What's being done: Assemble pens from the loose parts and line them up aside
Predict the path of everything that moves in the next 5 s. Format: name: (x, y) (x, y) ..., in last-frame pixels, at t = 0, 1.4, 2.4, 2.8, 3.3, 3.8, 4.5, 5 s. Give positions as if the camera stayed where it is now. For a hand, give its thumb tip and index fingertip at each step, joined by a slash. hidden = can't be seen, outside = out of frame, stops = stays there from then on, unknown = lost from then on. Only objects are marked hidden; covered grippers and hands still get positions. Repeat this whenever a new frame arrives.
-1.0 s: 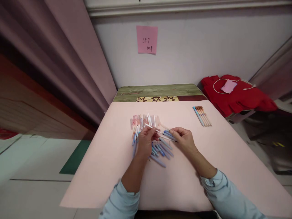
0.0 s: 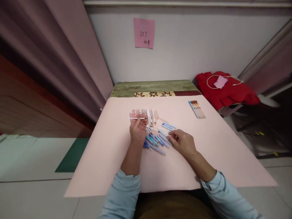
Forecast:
right hand: (170, 137)/(170, 136) (173, 133)/(174, 134) (176, 126)/(177, 128) (174, 130)/(175, 131) (179, 124)/(178, 125) (182, 121)/(184, 117) (175, 126)/(175, 127) (175, 127)/(175, 128)

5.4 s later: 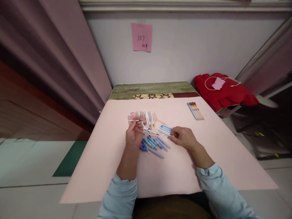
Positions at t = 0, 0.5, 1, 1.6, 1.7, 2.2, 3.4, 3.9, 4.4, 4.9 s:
white pen refill: (136, 120) (136, 120) (135, 117) (136, 117) (136, 117) (131, 117) (133, 119) (131, 119) (144, 122) (129, 119)
left hand: (136, 120)/(136, 118) (137, 120)/(137, 118) (135, 118)/(138, 119) (138, 119)/(138, 118) (139, 120)/(138, 118) (134, 118)/(135, 119) (135, 120)/(135, 118) (135, 120)/(134, 121) (148, 125)/(147, 123) (131, 120)/(130, 118)
right hand: (170, 136)/(173, 136) (170, 132)/(174, 133) (176, 129)/(174, 128) (174, 130)/(173, 129) (174, 130)/(173, 129) (174, 129)/(173, 128) (179, 125)/(179, 126) (178, 125)/(178, 125) (178, 125)/(177, 126) (167, 128)/(166, 128)

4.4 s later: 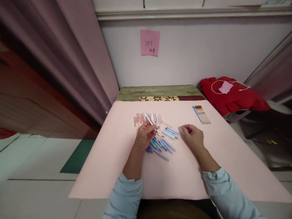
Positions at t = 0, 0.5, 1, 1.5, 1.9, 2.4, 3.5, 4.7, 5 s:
white pen refill: (151, 123) (137, 119) (138, 120) (151, 121) (144, 119) (140, 120) (142, 119) (142, 120) (143, 122)
white pen refill: (158, 134) (158, 134) (154, 132) (164, 120) (164, 122) (162, 136) (165, 138) stops
left hand: (155, 126)/(153, 124) (138, 120)/(137, 119) (138, 121)/(137, 120) (155, 122)/(154, 123) (148, 120)/(148, 119) (143, 120)/(143, 118) stops
right hand: (184, 128)/(183, 129) (173, 131)/(172, 131) (160, 135)/(160, 136) (167, 126)/(167, 127) (168, 126)/(169, 130) (169, 136)/(173, 139) (177, 134)/(178, 135) (178, 130)/(176, 132) (179, 127)/(177, 128)

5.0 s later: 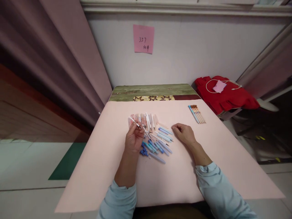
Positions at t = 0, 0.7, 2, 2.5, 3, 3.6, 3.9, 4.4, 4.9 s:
left hand: (136, 122)/(136, 121) (136, 126)/(133, 127) (126, 134)/(128, 137) (129, 133)/(130, 134) (136, 134)/(135, 137) (124, 133)/(117, 127) (124, 132)/(114, 126) (130, 131)/(120, 123) (134, 130)/(127, 123)
right hand: (175, 127)/(173, 129) (177, 132)/(176, 133) (176, 135)/(174, 136) (176, 135)/(175, 137) (176, 135)/(174, 137) (177, 135)/(175, 135) (173, 141)/(172, 141) (170, 140)/(171, 140) (174, 138)/(173, 137)

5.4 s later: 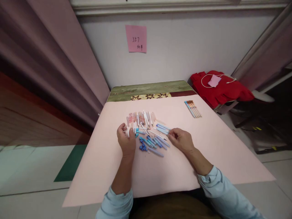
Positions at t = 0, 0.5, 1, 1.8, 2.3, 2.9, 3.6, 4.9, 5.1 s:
periwinkle blue pen barrel: (133, 144) (133, 144) (133, 144) (133, 144) (133, 144) (132, 129) (131, 129) (138, 130) (138, 130)
left hand: (131, 129)/(125, 124) (131, 130)/(125, 125) (131, 129)/(125, 125) (123, 131)/(119, 128) (126, 130)/(122, 127) (136, 129)/(136, 127) (130, 127)/(131, 128) (137, 129)/(137, 129) (138, 129)/(137, 129)
right hand: (170, 135)/(170, 136) (171, 136)/(170, 136) (170, 135)/(168, 134) (173, 128)/(172, 129) (158, 125)/(160, 126) (152, 123)/(156, 126) (153, 129)/(154, 130) (144, 136)/(147, 134) (142, 136)/(144, 134)

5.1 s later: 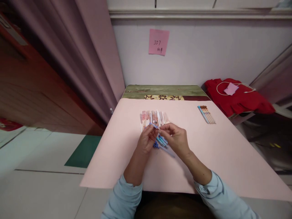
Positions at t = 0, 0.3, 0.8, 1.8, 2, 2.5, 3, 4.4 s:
periwinkle blue pen barrel: (154, 126) (155, 126) (155, 126) (146, 124) (146, 124) (146, 123) (148, 124) (156, 127)
left hand: (153, 125)/(153, 125) (155, 126)/(154, 126) (155, 126)/(155, 126) (143, 124)/(144, 123) (144, 124)/(144, 123) (144, 124)/(144, 123) (147, 124)/(146, 124) (156, 127)/(156, 126)

